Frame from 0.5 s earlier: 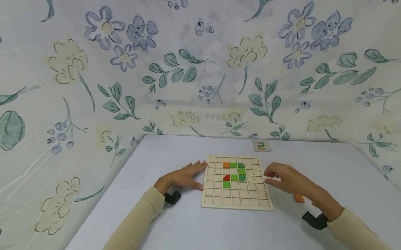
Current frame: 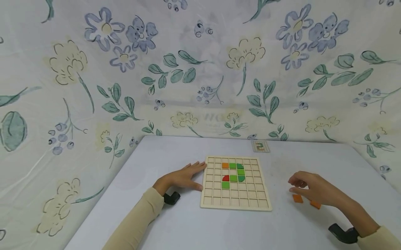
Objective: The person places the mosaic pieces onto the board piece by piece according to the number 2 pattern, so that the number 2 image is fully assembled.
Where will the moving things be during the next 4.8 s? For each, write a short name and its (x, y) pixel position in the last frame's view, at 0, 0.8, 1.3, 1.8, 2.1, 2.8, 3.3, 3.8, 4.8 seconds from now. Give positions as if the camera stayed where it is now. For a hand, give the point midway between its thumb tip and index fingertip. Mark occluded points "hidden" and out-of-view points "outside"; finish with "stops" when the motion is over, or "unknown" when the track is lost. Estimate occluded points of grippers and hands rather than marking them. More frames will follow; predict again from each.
orange square mosaic tile: (298, 199) (297, 198) (297, 198) (297, 198) (297, 199) (293, 198) (288, 193) (274, 191) (244, 185)
right hand: (277, 187) (286, 200) (285, 199) (284, 199) (284, 199) (281, 199) (276, 193) (263, 191) (233, 186)

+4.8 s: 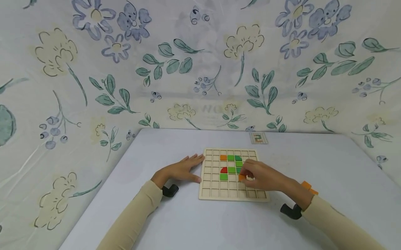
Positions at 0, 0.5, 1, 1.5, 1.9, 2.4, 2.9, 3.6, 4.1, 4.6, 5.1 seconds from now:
orange square mosaic tile: (242, 178) (233, 177) (226, 179) (225, 180) (224, 182) stops
right hand: (231, 179) (222, 178) (215, 180) (212, 182) (212, 183) (212, 185) (213, 187) (217, 184) (243, 175) (275, 171) (291, 177)

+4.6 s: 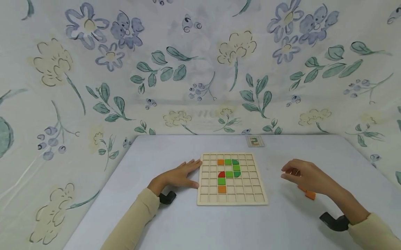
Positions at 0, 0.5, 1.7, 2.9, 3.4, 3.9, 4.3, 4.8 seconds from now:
orange square mosaic tile: (302, 189) (302, 189) (302, 188) (299, 184) (289, 185) (282, 182) (272, 181) (263, 180)
right hand: (270, 175) (288, 181) (289, 188) (285, 186) (276, 186) (269, 183) (260, 182) (251, 181)

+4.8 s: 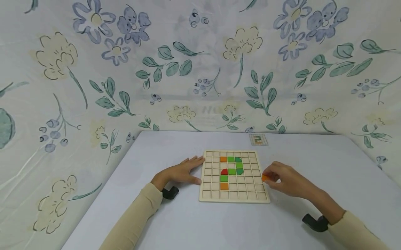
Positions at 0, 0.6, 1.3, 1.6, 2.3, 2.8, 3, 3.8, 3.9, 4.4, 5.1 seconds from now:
orange square mosaic tile: (266, 178) (249, 178) (238, 180) (236, 181) (233, 184) stops
right hand: (254, 179) (237, 179) (226, 181) (223, 183) (222, 185) (221, 186) (220, 187) (221, 186) (222, 185) (238, 177) (278, 179)

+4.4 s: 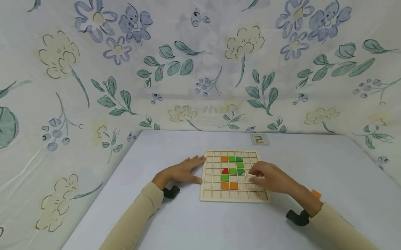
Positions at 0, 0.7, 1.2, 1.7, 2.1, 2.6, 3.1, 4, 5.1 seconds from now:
orange square mosaic tile: (316, 194) (316, 194) (316, 194) (315, 194) (315, 194) (315, 194) (315, 195) (315, 194) (297, 188)
right hand: (239, 177) (279, 178) (301, 187) (305, 192) (304, 193) (303, 195) (303, 195) (301, 194) (285, 189)

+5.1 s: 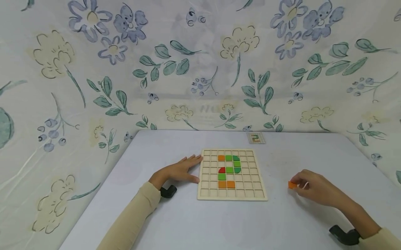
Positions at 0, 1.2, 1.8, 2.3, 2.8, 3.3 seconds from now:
orange square mosaic tile: (293, 185) (260, 181) (248, 180) (242, 182) (240, 183) (239, 184)
right hand: (281, 187) (250, 182) (237, 181) (231, 183) (228, 184) (228, 186)

